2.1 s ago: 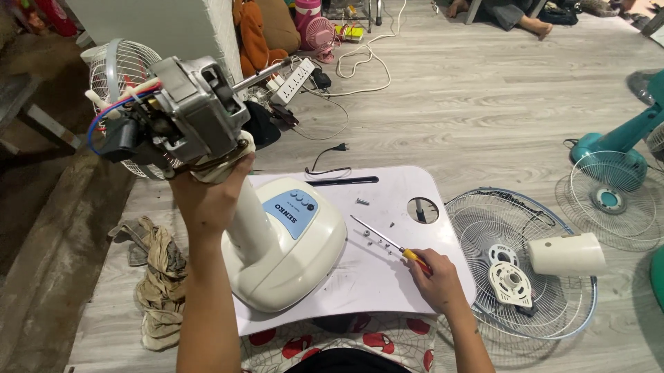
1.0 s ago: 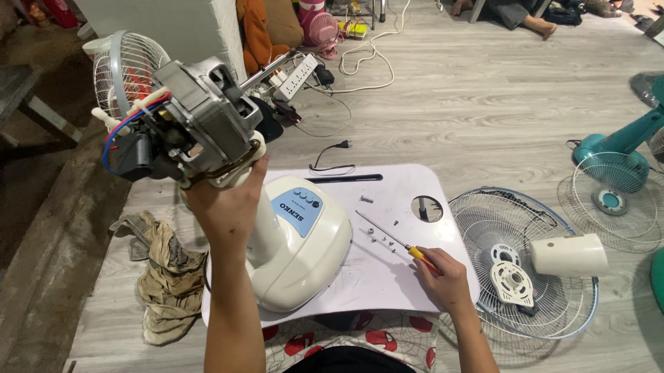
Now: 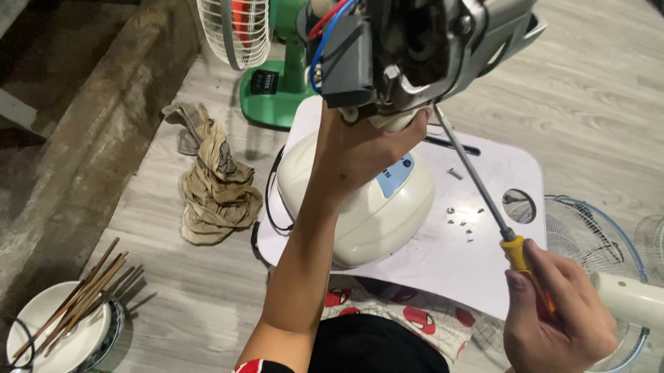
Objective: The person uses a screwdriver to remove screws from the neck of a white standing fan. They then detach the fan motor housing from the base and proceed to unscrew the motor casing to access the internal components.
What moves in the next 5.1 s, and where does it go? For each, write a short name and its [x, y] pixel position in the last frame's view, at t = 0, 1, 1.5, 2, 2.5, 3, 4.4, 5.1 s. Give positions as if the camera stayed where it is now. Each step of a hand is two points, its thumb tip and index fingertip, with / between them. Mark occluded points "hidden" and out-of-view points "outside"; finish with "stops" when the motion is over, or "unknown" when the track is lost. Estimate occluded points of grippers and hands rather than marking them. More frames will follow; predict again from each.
white Senko fan with exposed motor: [358, 155] [369, 153] [373, 156] stops
red and yellow screwdriver: [505, 231] [523, 234] [519, 227] [538, 231] [521, 233] [516, 228] [504, 231] [506, 234]
left hand: [426, 114]/[412, 68] [436, 120]/[423, 81] [434, 122]/[422, 79] [437, 125]/[423, 89] [424, 119]/[410, 92] [423, 120]/[405, 92] [418, 118]/[410, 95] [423, 118]/[410, 94]
right hand: [513, 268]/[534, 245] [544, 293]/[565, 249] [555, 276]/[537, 239] [611, 328]/outside [575, 348]/outside [564, 340]/[663, 363] [549, 326]/outside [563, 335]/outside

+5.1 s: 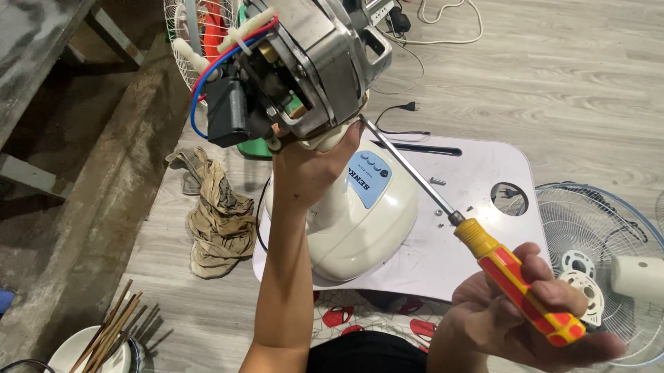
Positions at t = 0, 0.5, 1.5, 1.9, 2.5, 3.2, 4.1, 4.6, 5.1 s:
right hand: [527, 306]/[607, 336] [508, 307]/[603, 364] [503, 294]/[565, 299] [521, 308]/[621, 297] [523, 319]/[613, 333] [513, 291]/[610, 311] [500, 297]/[595, 327] [518, 303]/[607, 315] [533, 285]/[613, 283]

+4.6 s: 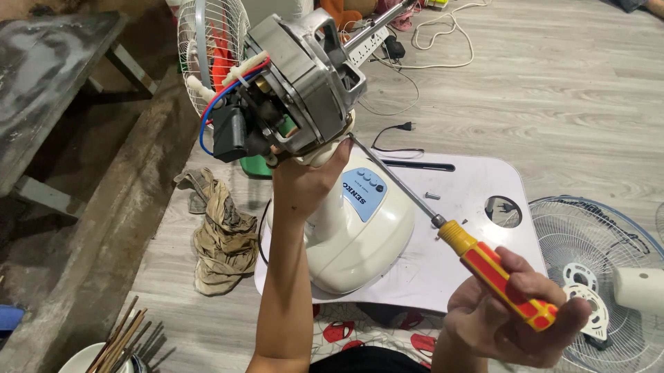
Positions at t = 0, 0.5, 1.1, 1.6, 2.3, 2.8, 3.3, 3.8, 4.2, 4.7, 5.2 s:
white Senko fan with exposed motor: [320, 182] [319, 182] [319, 182] [319, 183] [321, 184] [322, 184] [322, 182] [321, 181] [332, 182] stops
red and yellow screwdriver: [438, 221] [443, 215] [440, 218] [433, 222] [431, 222] [433, 225] [430, 224] [439, 213] [459, 208] [472, 204] [466, 222]
left hand: [347, 145]/[334, 130] [346, 146]/[335, 132] [344, 146]/[334, 135] [343, 147]/[334, 135] [343, 148]/[332, 139] [345, 147]/[336, 138] [344, 146]/[335, 136] [347, 144]/[335, 130] [359, 135]/[345, 117] [366, 140]/[341, 122] [363, 146]/[348, 127]
right hand: [506, 305]/[584, 311] [517, 285]/[584, 279] [501, 291]/[583, 310] [482, 312]/[554, 323] [465, 315]/[544, 329] [486, 307]/[546, 317] [477, 319]/[554, 334] [492, 281]/[532, 256] [491, 251]/[475, 206] [506, 234]/[482, 193] [508, 241]/[475, 222]

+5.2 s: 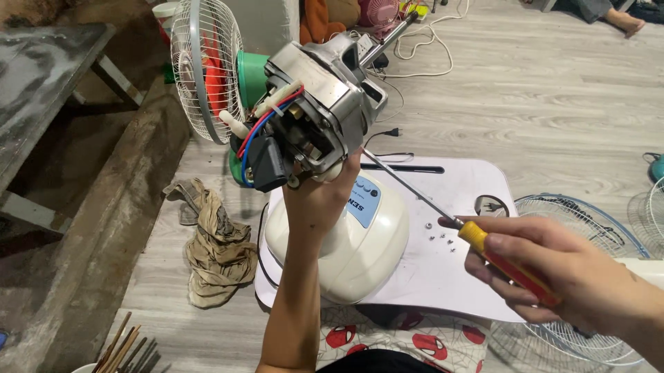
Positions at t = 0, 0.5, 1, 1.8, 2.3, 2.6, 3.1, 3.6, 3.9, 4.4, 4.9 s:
white Senko fan with exposed motor: [326, 189] [329, 191] [329, 191] [334, 191] [332, 190] [329, 189] [330, 185] [334, 181] [338, 176] stops
red and yellow screwdriver: [458, 224] [463, 223] [471, 216] [465, 225] [465, 225] [460, 212] [468, 220] [466, 221] [465, 221] [468, 211] [473, 212]
left hand: [359, 152]/[344, 133] [358, 154]/[337, 135] [359, 155]/[335, 133] [361, 154]/[343, 133] [357, 156]/[341, 138] [357, 153]/[342, 138] [351, 187]/[353, 161] [326, 171]/[347, 154] [329, 163]/[354, 133] stops
right hand: [499, 242]/[466, 224] [493, 236]/[453, 211] [497, 257]/[475, 197] [495, 244]/[463, 244] [494, 261]/[460, 207] [501, 252]/[465, 208] [502, 239]/[460, 230] [490, 258]/[460, 216] [491, 253]/[464, 212] [509, 241]/[466, 201] [501, 231]/[476, 220]

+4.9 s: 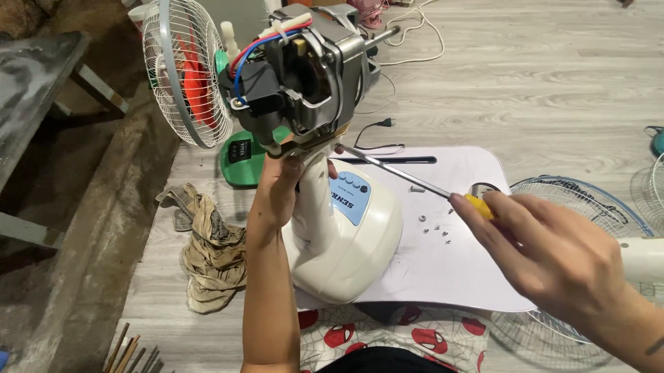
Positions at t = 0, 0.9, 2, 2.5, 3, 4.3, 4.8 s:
red and yellow screwdriver: [454, 198] [489, 226] [466, 219] [466, 219] [478, 234] [444, 210] [447, 207]
left hand: [299, 160]/[330, 130] [297, 159]/[326, 130] [297, 157]/[318, 120] stops
right hand: [487, 215]/[461, 206] [492, 244]/[496, 226] [334, 141]/[336, 143] [361, 151]/[358, 144] [482, 241]/[485, 233] [465, 234]/[436, 204] [469, 232]/[439, 199]

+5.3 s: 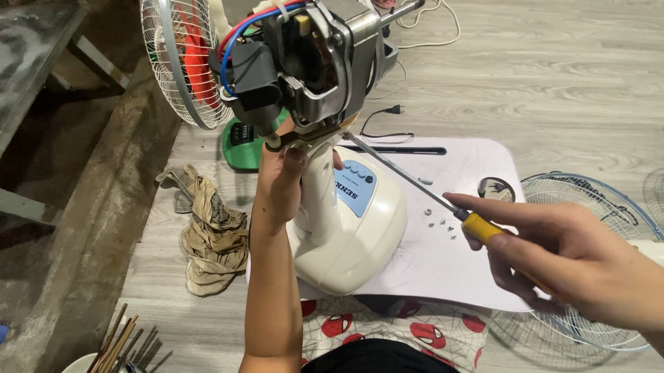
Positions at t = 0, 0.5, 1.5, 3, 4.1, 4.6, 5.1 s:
white Senko fan with exposed motor: [317, 164] [320, 163] [316, 167] [310, 172] [309, 176] stops
red and yellow screwdriver: [461, 214] [463, 208] [456, 210] [460, 197] [460, 198] [459, 197] [463, 188]
left hand: [303, 153]/[322, 104] [300, 152]/[324, 128] [295, 159]/[311, 115] [292, 161]/[315, 125] stops
right hand: [490, 236]/[448, 206] [498, 250]/[482, 204] [535, 275]/[623, 278] [529, 234]/[598, 224] [542, 254]/[599, 248] [527, 240]/[598, 225] [534, 224]/[595, 206]

